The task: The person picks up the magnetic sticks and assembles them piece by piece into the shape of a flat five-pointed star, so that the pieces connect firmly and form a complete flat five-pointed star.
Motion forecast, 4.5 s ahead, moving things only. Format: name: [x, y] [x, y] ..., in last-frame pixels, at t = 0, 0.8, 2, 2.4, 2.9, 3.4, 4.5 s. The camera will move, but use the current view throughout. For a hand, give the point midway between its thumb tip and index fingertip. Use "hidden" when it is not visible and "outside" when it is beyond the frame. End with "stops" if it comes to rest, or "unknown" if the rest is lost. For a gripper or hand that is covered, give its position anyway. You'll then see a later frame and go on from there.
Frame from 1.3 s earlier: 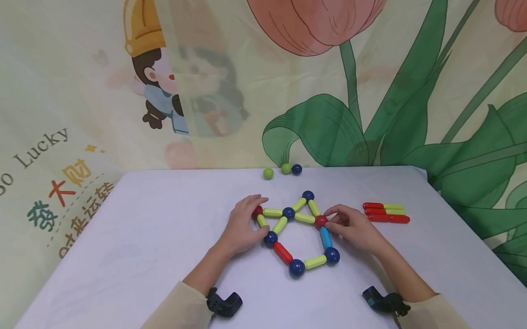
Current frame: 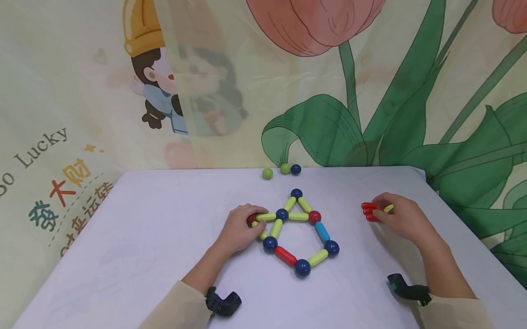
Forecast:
red magnetic stick: [375, 218] [378, 219] [353, 214] [335, 216] [331, 219] stops
right hand: [372, 210] [377, 223] [347, 220] [331, 221] [328, 223] [328, 225] [353, 211]

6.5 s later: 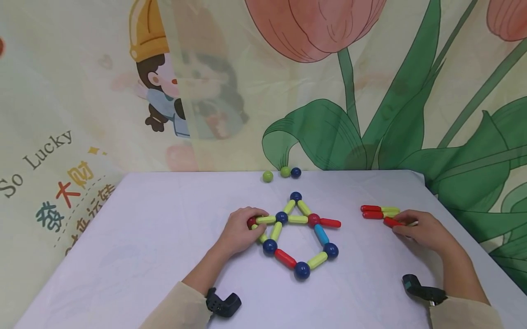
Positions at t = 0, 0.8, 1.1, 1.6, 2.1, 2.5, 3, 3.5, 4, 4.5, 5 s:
red magnetic stick: [394, 223] [376, 212] [367, 217] [352, 223] [349, 236] [346, 242] [343, 238] [339, 236] stops
right hand: [395, 225] [373, 215] [363, 220] [350, 227] [346, 238] [343, 243] [344, 235] [340, 231] [340, 230] [343, 230] [340, 209]

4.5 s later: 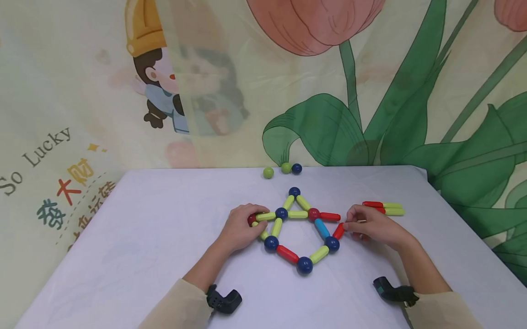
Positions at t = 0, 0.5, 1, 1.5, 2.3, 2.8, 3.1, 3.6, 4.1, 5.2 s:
dark blue magnetic ball: [296, 169] [296, 169] [296, 169] [296, 169] [296, 169] [296, 169] [297, 170] [300, 172] [301, 168] [316, 176]
right hand: [343, 226] [341, 205] [324, 171] [306, 166] [299, 168] [298, 169] [297, 169] [301, 170] [303, 167] [316, 174]

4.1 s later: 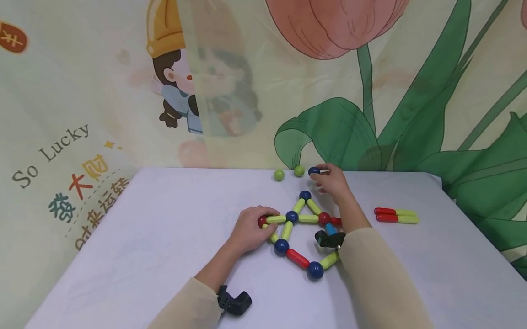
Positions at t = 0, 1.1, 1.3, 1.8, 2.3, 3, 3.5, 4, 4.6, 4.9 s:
red magnetic stick: [351, 237] [351, 237] [351, 237] [351, 237] [351, 237] [351, 237] [351, 237] [352, 233] [348, 223] [346, 224]
dark blue magnetic ball: [314, 172] [330, 179] [337, 184] [355, 200] [362, 215] [360, 223] [359, 224] [357, 220] [347, 211] [345, 210]
left hand: [277, 220] [276, 220] [277, 220] [277, 219] [276, 220] [276, 220] [277, 220] [276, 224] [279, 231] [280, 233]
right hand: [314, 170] [329, 178] [336, 183] [353, 199] [360, 215] [358, 225] [357, 226] [356, 217] [347, 226] [345, 230]

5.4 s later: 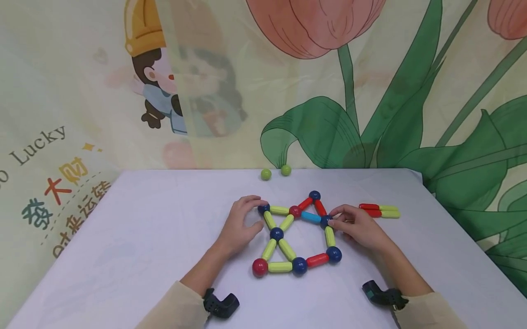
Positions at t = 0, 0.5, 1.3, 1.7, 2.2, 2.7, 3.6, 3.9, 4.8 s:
red magnetic stick: [306, 204] [293, 203] stops
red magnetic stick: [320, 208] [309, 205] stops
dark blue magnetic ball: [315, 196] [299, 194] stops
red magnetic stick: [373, 213] [373, 213] [373, 213] [373, 213] [371, 214] [370, 215] [361, 210] [350, 210] [332, 217]
right hand: [328, 220] [324, 219] [340, 203] [362, 206] [368, 216] [366, 218] [355, 213] [344, 214] [328, 221]

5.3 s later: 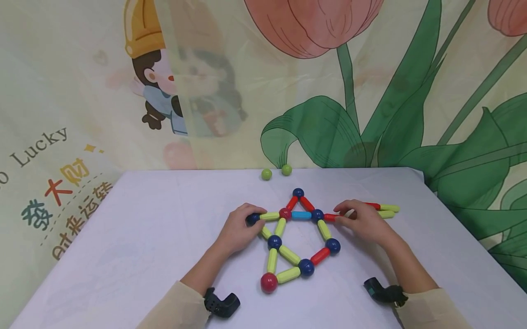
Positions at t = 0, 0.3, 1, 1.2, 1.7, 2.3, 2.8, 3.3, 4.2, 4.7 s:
lime green magnetic stick: [385, 214] [385, 214] [385, 214] [385, 214] [384, 215] [381, 216] [372, 219] [359, 223] [347, 238] [343, 237]
right hand: [334, 218] [338, 213] [363, 207] [371, 208] [383, 214] [381, 218] [367, 222] [353, 225] [343, 238] [345, 229]

